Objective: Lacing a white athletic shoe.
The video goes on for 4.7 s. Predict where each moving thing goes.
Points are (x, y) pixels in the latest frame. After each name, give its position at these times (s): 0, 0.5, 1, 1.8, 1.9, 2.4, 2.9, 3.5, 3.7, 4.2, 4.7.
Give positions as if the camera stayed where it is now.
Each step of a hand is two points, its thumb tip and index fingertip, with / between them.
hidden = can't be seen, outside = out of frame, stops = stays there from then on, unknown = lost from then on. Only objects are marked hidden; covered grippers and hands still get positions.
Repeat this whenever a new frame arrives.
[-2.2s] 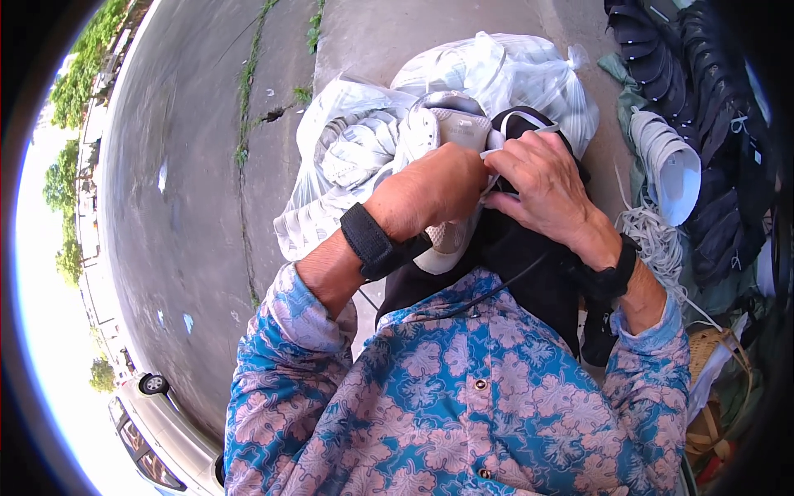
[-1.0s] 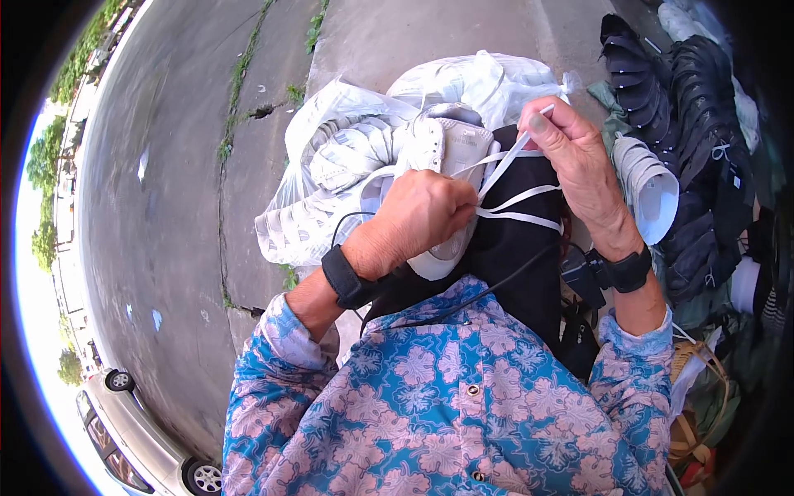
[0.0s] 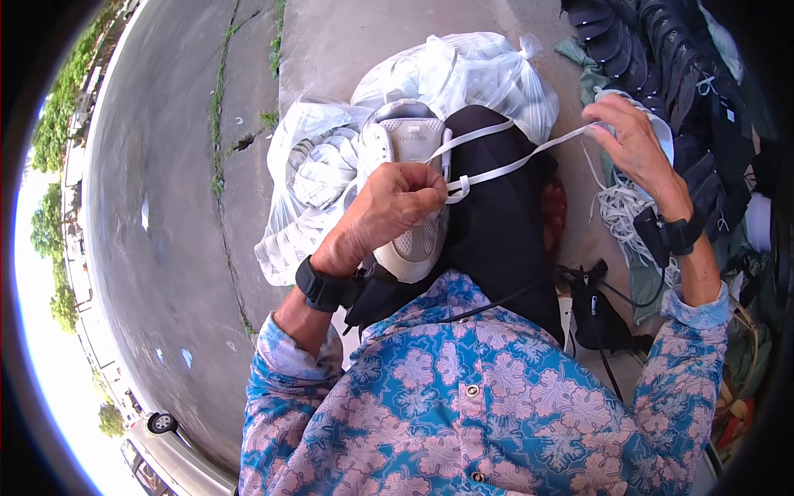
flat white shoelace: (454, 187) (452, 188) (436, 182) (411, 201) (412, 198) (465, 182) (409, 188) (404, 194) (401, 191) (411, 202) (415, 204)
left hand: (443, 194)/(443, 207) (447, 191)/(444, 199) (419, 172)/(424, 177) (396, 148)/(402, 149) (412, 137)/(416, 141) (457, 183)/(455, 173) (322, 138)/(345, 144) (95, 213)/(104, 217) (65, 267)/(69, 273) (94, 327)/(91, 312) (122, 338)/(122, 329)
right hand: (596, 131)/(594, 119) (493, 154)/(496, 155) (563, 122)/(571, 118) (440, 162)/(438, 147) (439, 163)/(439, 153) (522, 140)/(513, 146) (662, 155)/(656, 142) (731, 243)/(732, 229) (715, 237)/(722, 216) (519, 165)/(491, 154) (481, 182)/(475, 176)

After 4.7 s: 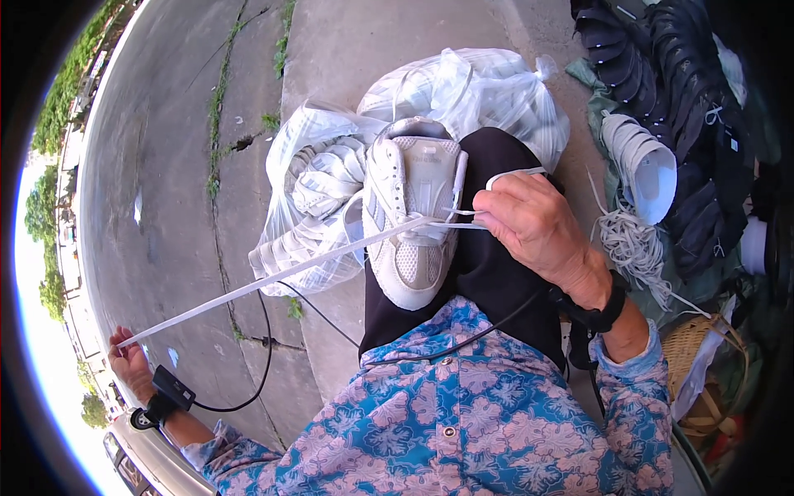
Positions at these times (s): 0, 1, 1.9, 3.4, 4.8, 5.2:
left hand: (110, 336)/(111, 327) (304, 210)/(317, 212) (378, 214)/(382, 219) (398, 208)/(397, 227) (275, 161)/(311, 137) (329, 171)/(337, 137)
right hand: (496, 209)/(491, 203) (479, 226)/(491, 229) (473, 221)/(487, 228) (421, 200)/(408, 195) (585, 156)/(589, 148) (457, 188)/(456, 179)

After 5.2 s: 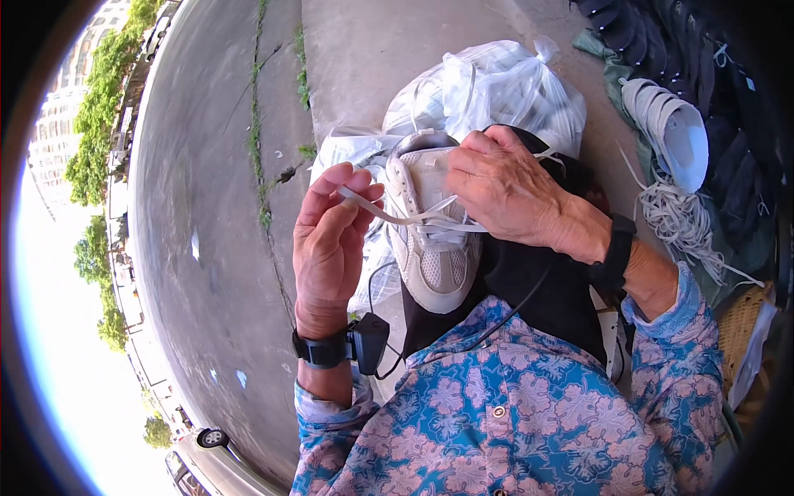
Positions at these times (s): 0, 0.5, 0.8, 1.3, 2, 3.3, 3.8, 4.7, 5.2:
flat white shoelace: (437, 222) (436, 221) (436, 221) (441, 222) (441, 222) (444, 224) (456, 200) (461, 209) (469, 218)
left hand: (341, 199)/(344, 167) (378, 207)/(383, 175) (406, 229)/(404, 234) (416, 197)/(417, 211) (426, 217)/(422, 213) (430, 216)/(425, 212) (445, 213)/(455, 224) (449, 208)/(452, 205) (472, 232)/(468, 223)
right hand: (468, 192)/(464, 183) (520, 167)/(523, 162) (534, 157)/(536, 153) (630, 118)/(633, 116) (470, 229)/(477, 220) (477, 217)/(477, 209) (472, 224)/(476, 223) (468, 207)/(464, 195) (470, 130)/(463, 144)

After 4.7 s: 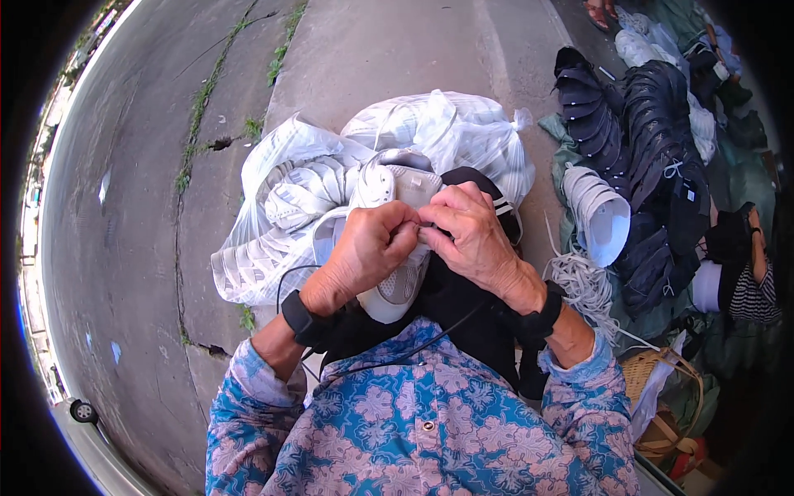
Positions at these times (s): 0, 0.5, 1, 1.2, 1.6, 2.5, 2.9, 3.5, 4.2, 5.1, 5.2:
flat white shoelace: (419, 233) (434, 243) (462, 234) (459, 237) (420, 237) (400, 242) (404, 237) (454, 243) (401, 229) stops
left hand: (410, 229)/(410, 228) (420, 257)/(418, 248) (460, 244)/(448, 251) (459, 245)/(445, 252) (411, 186)/(414, 193) (392, 218)/(393, 205) (401, 206)/(400, 199) (444, 239)/(444, 232) (320, 161)/(331, 174) (135, 199)/(140, 199) (113, 214)/(118, 213)
right hand: (426, 233)/(427, 221) (483, 172)/(467, 179) (626, 221)/(627, 216) (691, 226)/(693, 218) (661, 221)/(663, 216) (428, 243)/(431, 236) (434, 218)/(436, 206) (483, 216)/(479, 216) (534, 211)/(523, 211) (680, 294)/(684, 280) (670, 288)/(674, 272)

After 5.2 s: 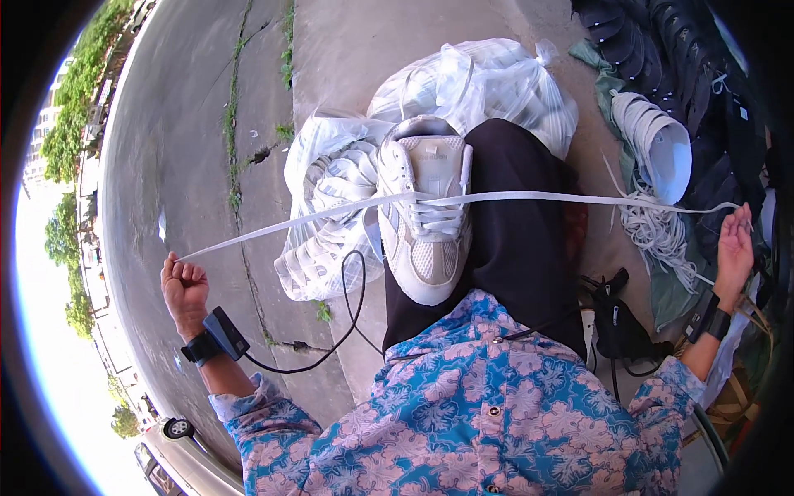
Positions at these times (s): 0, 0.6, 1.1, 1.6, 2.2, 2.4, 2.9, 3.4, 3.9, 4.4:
flat white shoelace: (432, 203) (422, 210) (429, 212) (433, 210) (438, 211) (433, 211) (434, 221) (440, 203) stops
left hand: (167, 254)/(170, 252) (152, 323)/(153, 317) (238, 222)/(251, 217) (395, 205)/(398, 218) (412, 197)/(397, 214) (402, 197)/(398, 215) (409, 199)/(407, 218) (317, 191)/(340, 201) (259, 180)/(274, 151) (363, 179)/(379, 158)
right hand: (741, 223)/(743, 204) (488, 196)/(490, 200) (473, 207)/(479, 204) (480, 202)/(485, 202) (483, 202)/(487, 200) (471, 190)/(468, 183) (422, 193)/(418, 195) (612, 126)/(609, 121) (457, 177)/(460, 172) (614, 133)/(619, 133)

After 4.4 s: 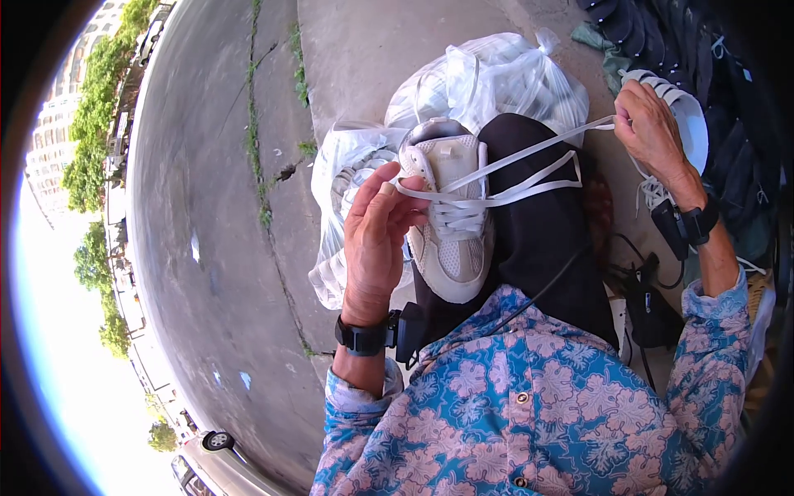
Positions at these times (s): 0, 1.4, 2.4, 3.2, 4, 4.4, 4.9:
flat white shoelace: (457, 202) (502, 204) (472, 205) (469, 211) (467, 212) (461, 210) (468, 210)
left hand: (380, 186)/(395, 164) (466, 237)/(480, 228) (463, 204)/(461, 186) (432, 191)/(423, 198) (440, 194)/(434, 193) (436, 191)/(429, 190) (443, 190)/(438, 188)
right hand: (624, 112)/(629, 111) (675, 81)/(658, 70) (479, 186)/(480, 183) (495, 168)/(498, 166) (492, 165)/(494, 162) (493, 167)/(492, 165) (481, 172)/(484, 170)

